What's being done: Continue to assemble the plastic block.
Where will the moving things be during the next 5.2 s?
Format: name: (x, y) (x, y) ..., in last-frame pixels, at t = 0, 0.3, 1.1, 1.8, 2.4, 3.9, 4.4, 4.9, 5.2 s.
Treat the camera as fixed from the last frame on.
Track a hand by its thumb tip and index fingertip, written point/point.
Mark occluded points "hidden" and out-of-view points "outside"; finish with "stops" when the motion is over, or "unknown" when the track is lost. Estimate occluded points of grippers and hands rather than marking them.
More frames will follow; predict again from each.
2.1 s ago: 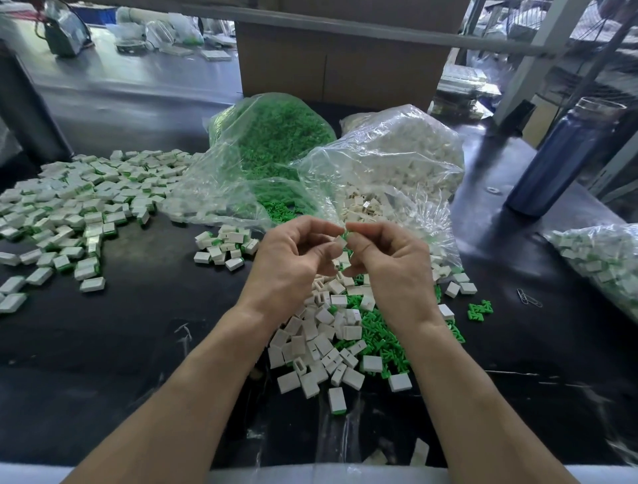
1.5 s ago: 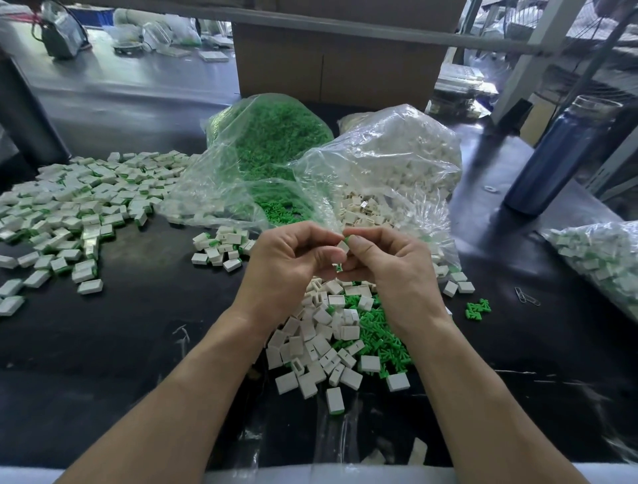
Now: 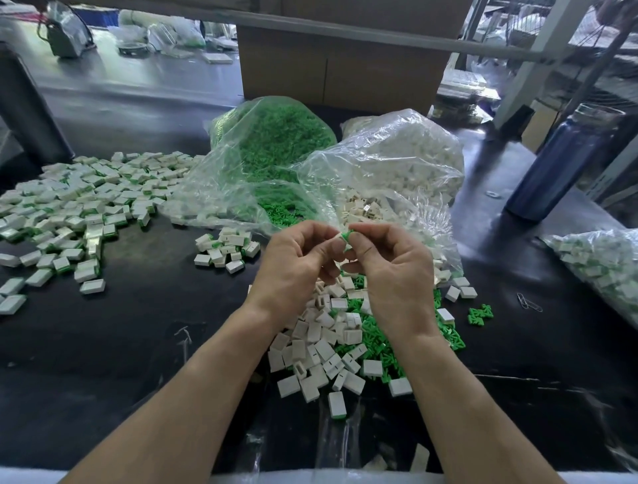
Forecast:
white and green plastic block: (344, 239) (344, 239) (346, 234) (342, 240) (337, 236) (344, 242) (338, 252) (339, 259) (342, 263)
left hand: (339, 242)/(341, 244) (337, 245)/(340, 247) (337, 241)/(342, 239) (336, 246)/(344, 250) (331, 242)/(345, 246) (351, 251)/(350, 229) (343, 257)/(345, 237) (336, 260)/(348, 245) (335, 260)/(349, 249)
right hand: (353, 237)/(352, 230) (351, 239)/(350, 232) (358, 234)/(357, 227) (352, 239)/(351, 233) (349, 235)/(344, 234) (363, 230)/(351, 238) (348, 246)/(346, 262) (345, 261)/(347, 274) (346, 265)/(348, 277)

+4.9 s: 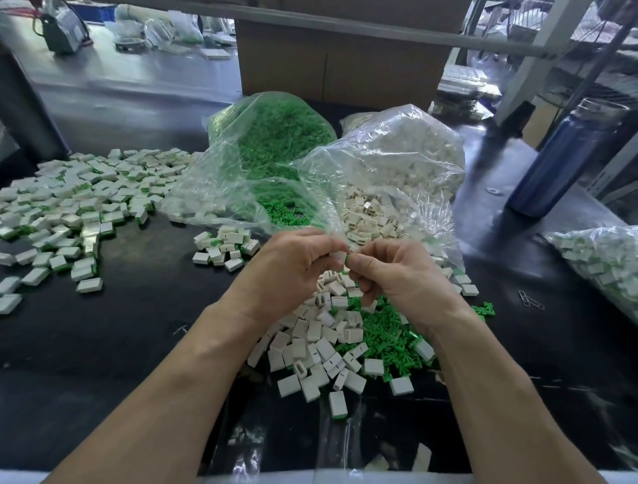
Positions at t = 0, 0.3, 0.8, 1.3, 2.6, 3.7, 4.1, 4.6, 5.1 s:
white and green plastic block: (340, 256) (343, 261) (346, 261) (348, 258) (358, 237) (366, 238) (365, 237) (366, 237) (346, 226)
left hand: (336, 257)/(348, 243) (335, 258)/(350, 247) (342, 266)/(349, 259) (346, 261)/(352, 250) (357, 244)/(355, 236) (363, 244)/(362, 244) (363, 244)/(363, 244) (364, 243)/(362, 243) (345, 231)/(344, 226)
right hand: (346, 258)/(348, 272) (346, 263)/(348, 275) (350, 265)/(354, 279) (353, 264)/(355, 274) (377, 206)/(340, 258) (375, 224)/(332, 231) (375, 222)/(331, 231) (371, 225)/(328, 233) (356, 220)/(350, 232)

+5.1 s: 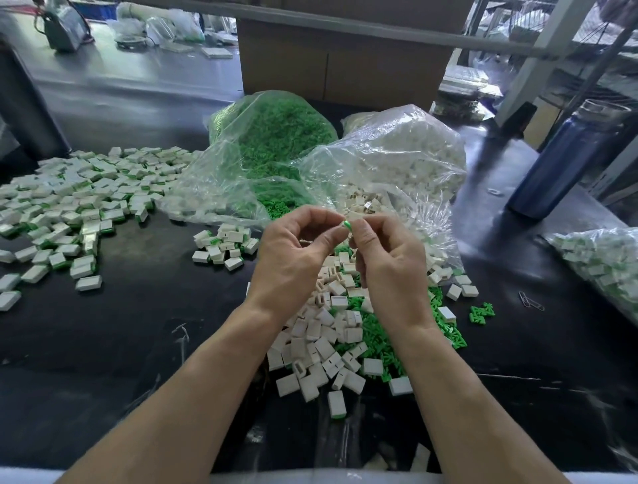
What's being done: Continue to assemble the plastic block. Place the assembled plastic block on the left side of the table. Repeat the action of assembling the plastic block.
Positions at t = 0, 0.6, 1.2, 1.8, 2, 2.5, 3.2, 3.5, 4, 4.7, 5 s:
white plastic block shell: hidden hidden hidden hidden hidden hidden hidden (301, 260) (309, 252) (318, 233) (323, 239)
left hand: (345, 230)/(344, 226) (280, 240)/(281, 241) (268, 233)/(266, 236) (308, 268)/(318, 249) (307, 267)/(317, 248) (303, 269)/(315, 249) (305, 262)/(315, 255) (302, 257)/(312, 251) (309, 255)/(317, 243) (315, 239)/(320, 225) (322, 244)/(326, 231)
right hand: (356, 219)/(350, 232) (358, 229)/(358, 234) (360, 243)/(360, 243) (353, 267)/(350, 249) (352, 265)/(349, 248) (351, 263)/(354, 243) (328, 253)/(332, 242) (357, 263)/(355, 263) (355, 272)/(350, 269) (352, 242)/(352, 236) (346, 241)/(345, 223)

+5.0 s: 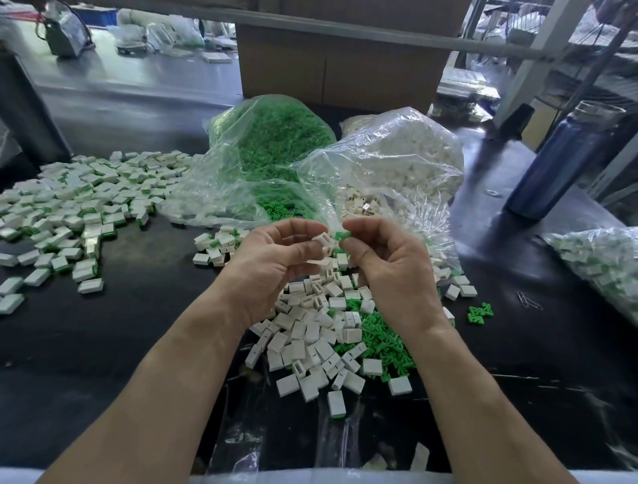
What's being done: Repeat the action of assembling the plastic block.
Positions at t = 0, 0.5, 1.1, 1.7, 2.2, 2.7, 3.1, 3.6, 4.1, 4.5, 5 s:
white plastic block shell: (322, 240) (324, 244) (331, 247) (340, 244) (343, 251) (337, 260) (332, 266) (337, 244) (338, 254) (339, 242) (362, 250)
small green plastic insert: (341, 236) (337, 239) (340, 241) (349, 237) (347, 241) (343, 252) (338, 257) (343, 238) (343, 246) (343, 239) (367, 249)
left hand: (321, 245)/(325, 232) (326, 248)/(329, 237) (334, 254)/(334, 241) (342, 256)/(343, 233) (344, 262)/(345, 240) (333, 269)/(339, 245) (327, 272)/(334, 254) (338, 256)/(339, 228) (337, 264)/(343, 235) (343, 247)/(341, 239) (360, 256)/(361, 245)
right hand: (345, 243)/(344, 225) (340, 247)/(341, 233) (347, 242)/(340, 229) (357, 237)/(352, 232) (357, 238)/(349, 238) (348, 251)/(344, 247) (342, 258)/(337, 256) (349, 243)/(343, 234) (345, 248)/(341, 242) (357, 230)/(347, 229) (374, 219)/(345, 255)

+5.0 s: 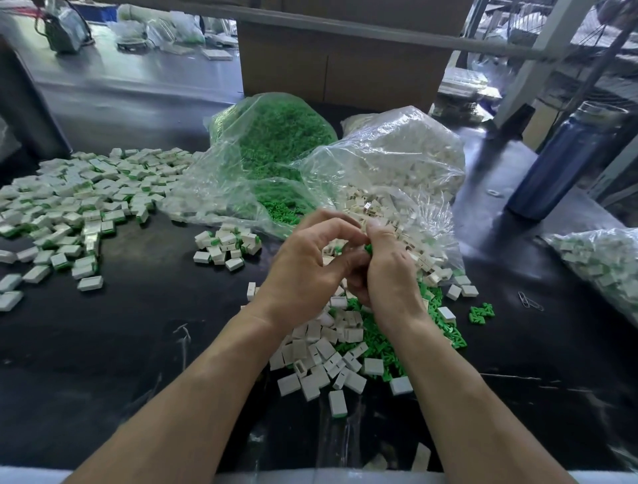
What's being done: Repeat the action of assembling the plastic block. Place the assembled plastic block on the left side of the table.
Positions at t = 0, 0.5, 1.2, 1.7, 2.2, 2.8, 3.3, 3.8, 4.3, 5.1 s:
white plastic block shell: (364, 250) (368, 246) hidden hidden hidden (342, 231) (315, 240) hidden hidden hidden
small green plastic insert: (369, 248) (374, 245) (375, 245) hidden hidden (345, 229) hidden hidden hidden hidden
left hand: (362, 256)/(363, 244) (369, 253)/(365, 247) (370, 254)/(367, 249) (367, 252)/(367, 249) (367, 250)/(366, 249) (343, 236)/(343, 233) (318, 244)/(320, 237) (244, 225)/(249, 220) (334, 268)/(316, 263) (329, 270)/(326, 258)
right hand: (376, 218)/(346, 254) (378, 219)/(333, 229) (377, 220)/(337, 225) (377, 227)/(336, 232) (376, 227)/(334, 232) (352, 232)/(348, 230) (356, 236)/(353, 238) (357, 244)/(356, 248) (342, 259)/(345, 270) (335, 265)/(332, 268)

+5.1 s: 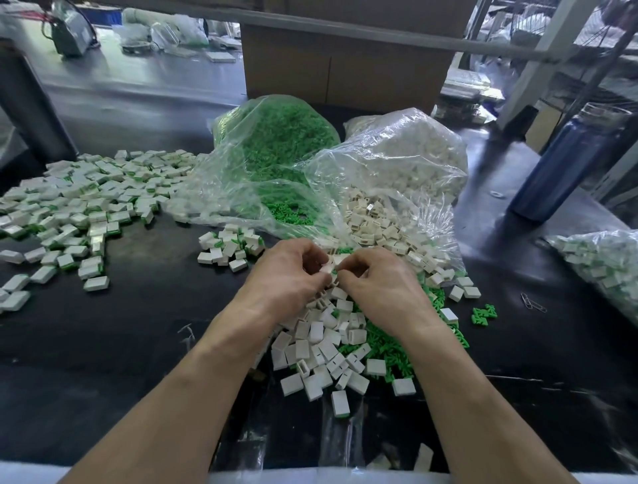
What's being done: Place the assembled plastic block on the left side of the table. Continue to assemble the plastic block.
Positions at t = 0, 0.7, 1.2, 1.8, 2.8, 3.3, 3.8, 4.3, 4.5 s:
white plastic block shell: (327, 269) (332, 251) (338, 237) (338, 231) (332, 233) (337, 242) (339, 238) stops
small green plastic insert: hidden (342, 253) (353, 232) (344, 233) (343, 237) (346, 245) (351, 233) stops
left hand: (332, 271)/(329, 259) (334, 250)/(339, 241) (329, 239)/(339, 229) (344, 240)/(343, 219) (337, 241)/(338, 221) (339, 245)/(343, 227) (348, 247)/(346, 231) stops
right hand: (337, 266)/(334, 269) (344, 255)/(344, 246) (356, 235)/(351, 224) (352, 237)/(346, 229) (349, 240)/(344, 229) (348, 244)/(353, 230) (357, 236)/(357, 232) (358, 237)/(358, 233) (358, 238)/(358, 237)

